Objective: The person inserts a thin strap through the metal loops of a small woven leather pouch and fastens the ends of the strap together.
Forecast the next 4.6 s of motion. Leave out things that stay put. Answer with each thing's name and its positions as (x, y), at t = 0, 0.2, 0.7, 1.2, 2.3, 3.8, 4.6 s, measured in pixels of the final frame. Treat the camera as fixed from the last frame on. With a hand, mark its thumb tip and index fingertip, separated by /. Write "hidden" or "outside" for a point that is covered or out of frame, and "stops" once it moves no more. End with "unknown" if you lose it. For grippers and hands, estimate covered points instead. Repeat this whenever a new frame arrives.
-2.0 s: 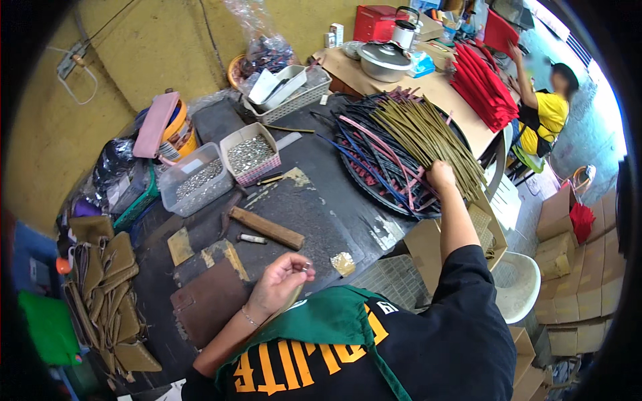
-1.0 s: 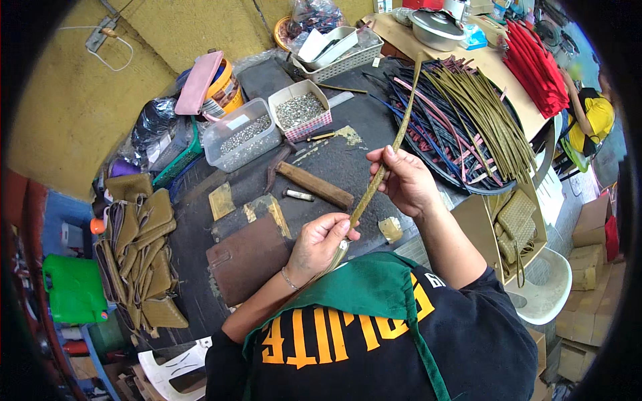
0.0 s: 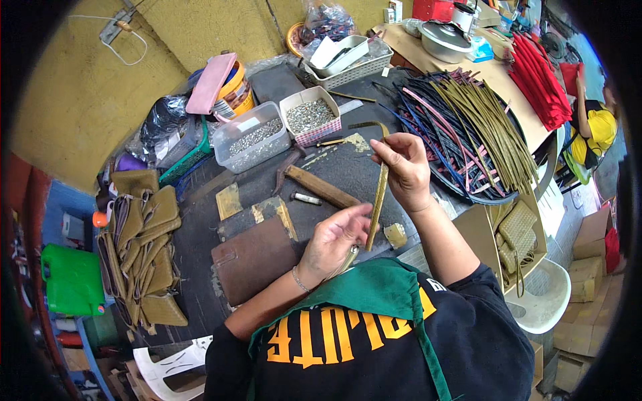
olive woven leather pouch: (342, 265) (349, 266) (339, 264) (326, 262) stops
thin olive leather strap: (384, 165) (384, 143) (383, 143) (386, 137) (369, 153) (356, 176) (401, 88)
left hand: (353, 218)/(365, 204) (371, 232)/(379, 223) (360, 221)/(365, 216) (334, 216)/(340, 213) (345, 198)/(335, 177) (343, 208)/(344, 205) (344, 226)/(323, 200)
right hand: (373, 161)/(373, 144) (370, 163)/(372, 146) (383, 154)/(379, 137) (412, 103)/(424, 92) (369, 156)/(368, 143) (350, 197)/(352, 158) (404, 66)/(394, 63)

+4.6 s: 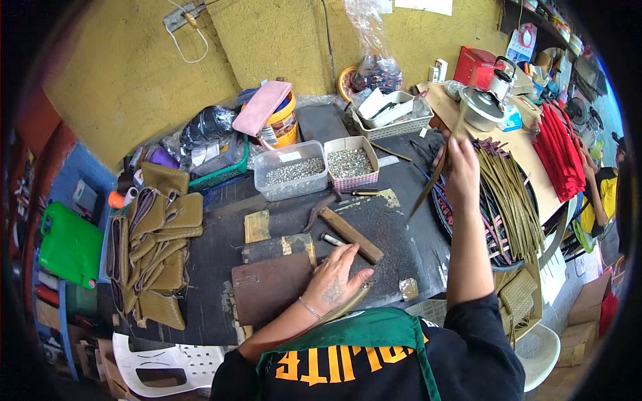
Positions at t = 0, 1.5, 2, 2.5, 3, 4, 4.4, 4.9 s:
thin olive leather strap: (444, 158) (383, 156) stops
thin olive leather strap: hidden (507, 203) (354, 249) (369, 253) (366, 253) (419, 250) (422, 241) (410, 215)
left hand: (370, 273)/(354, 246) (372, 278)/(375, 276) (327, 238)/(335, 232) (317, 235)/(327, 229) (321, 237)/(329, 231) (358, 288)/(363, 290) (361, 285)/(369, 284) (378, 284)/(381, 263)
right hand: (451, 140)/(443, 135) (498, 205)/(504, 205) (414, 269)/(419, 261) (418, 274)/(420, 272) (420, 275)/(423, 272) (455, 233)/(454, 229) (454, 222)/(456, 214) (425, 176)/(427, 157)

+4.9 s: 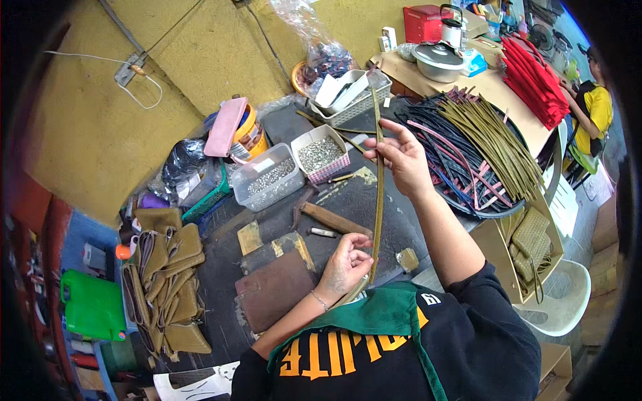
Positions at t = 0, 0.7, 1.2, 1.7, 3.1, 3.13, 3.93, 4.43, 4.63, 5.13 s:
olive woven leather pouch: (350, 295) (351, 292) (353, 290) (352, 290) hidden hidden (347, 295) (337, 299) stops
thin olive leather strap: (380, 185) (391, 187) (434, 192) (435, 193) (434, 190) (434, 190) (382, 197) (382, 211) (388, 212) (373, 192)
left hand: (371, 261)/(368, 240) (373, 258)/(376, 241) (378, 258)/(383, 248) (377, 256)/(380, 246) unknown
right hand: (381, 142)/(379, 123) (397, 138)/(394, 129) (458, 155)/(460, 157) (460, 156)/(463, 157) (457, 157)/(461, 151) (458, 157)/(461, 151) (369, 220)/(362, 220) (378, 246)/(374, 248) (376, 256)/(373, 250) (368, 250)/(367, 245)

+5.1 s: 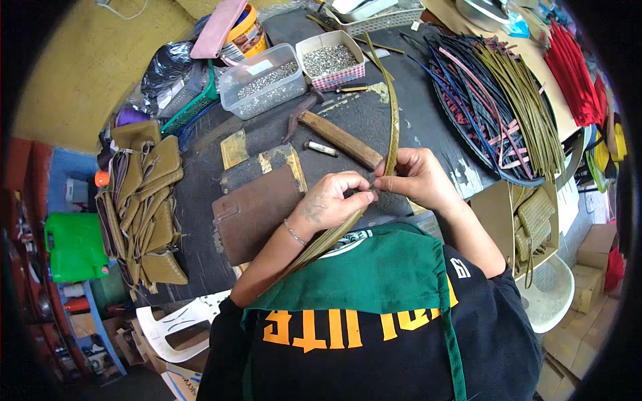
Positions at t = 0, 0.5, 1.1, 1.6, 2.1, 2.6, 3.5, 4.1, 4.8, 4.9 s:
olive woven leather pouch: (327, 239) (326, 241) (332, 239) (347, 225) (356, 219) (334, 233) (348, 242) (363, 248) (356, 253) (354, 253)
thin olive leather strap: (395, 112) (388, 124) (386, 119) (372, 117) (371, 113) (361, 119) (389, 128) (402, 126) (451, 146) (462, 150)
left hand: (372, 199)/(371, 195) (362, 188)/(366, 186) (363, 185)/(364, 185) (367, 185)/(370, 189) (369, 189)/(372, 192) (355, 182)/(357, 184) (373, 203)/(366, 199) (381, 225)/(376, 225) (385, 238)/(378, 234) (382, 235)/(376, 230)
right hand: (378, 182)/(377, 175) (370, 156)/(361, 154) (365, 169)/(358, 167) (371, 57)/(376, 55) (343, 79)/(347, 75) (357, 61)/(354, 60) (376, 191)/(378, 176) (396, 96)/(395, 79) (407, 94)/(400, 91) (403, 105)/(400, 99)

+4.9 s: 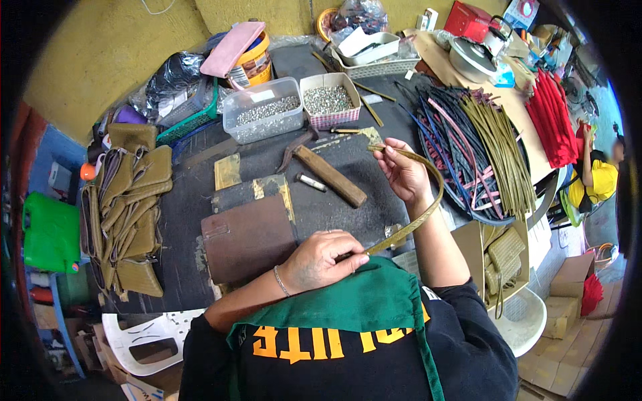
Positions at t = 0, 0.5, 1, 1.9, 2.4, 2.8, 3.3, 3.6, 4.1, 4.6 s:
olive woven leather pouch: (340, 277) (335, 280) (336, 281) (333, 284) (330, 281) (320, 282) (321, 275) (322, 275) (330, 275) (334, 268)
thin olive leather strap: (440, 190) (463, 259) (461, 268) (472, 258) (463, 242) (440, 183) (452, 195) (454, 196) (452, 187) (465, 205)
left hand: (366, 261)/(360, 257) (354, 258)/(353, 252) (354, 259)/(348, 254) (355, 261)/(351, 255) (360, 255)/(358, 236) (353, 243)/(354, 236) (350, 235)/(355, 234) (351, 236)/(355, 233) (352, 234)/(354, 232) (348, 227)/(354, 224)
right hand: (391, 149)/(388, 143) (375, 243)/(379, 234) (374, 251)/(377, 245) (371, 262)/(383, 238) (369, 251)/(381, 223) (363, 244)/(370, 227) (359, 246)/(363, 238) (359, 245)/(366, 236) (365, 239)/(370, 233) (373, 239)/(380, 233)

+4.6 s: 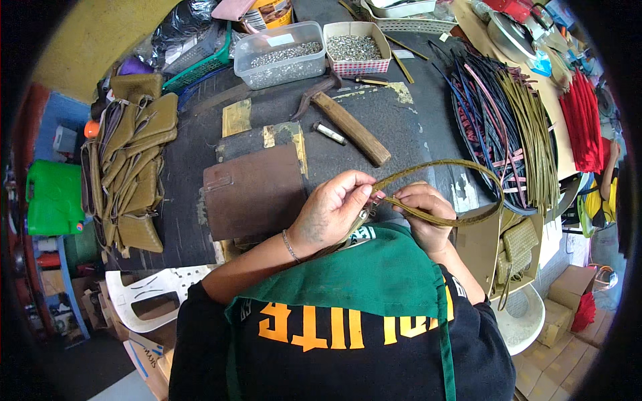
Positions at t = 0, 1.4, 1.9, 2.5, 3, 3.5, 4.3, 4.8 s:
olive woven leather pouch: (346, 236) (344, 245) (344, 249) (334, 241) (323, 235) (315, 250) (319, 234) (324, 238)
thin olive leather strap: (500, 188) (490, 159) (488, 156) (468, 153) (452, 122) (443, 113) (440, 98) (424, 82)
left hand: (368, 190)/(375, 187) (371, 191)/(374, 186) (375, 194)/(376, 191) (366, 182)/(369, 182) (349, 177)/(352, 173) (355, 204)/(351, 197) (348, 179)/(348, 178) (357, 190)/(354, 188)
right hand: (394, 208)/(403, 202) (389, 215)/(389, 210) (388, 217)/(388, 213) (385, 231)/(384, 227) (380, 211)/(374, 207) (376, 197)/(372, 194) (366, 190)/(364, 184) (370, 178)/(366, 172)

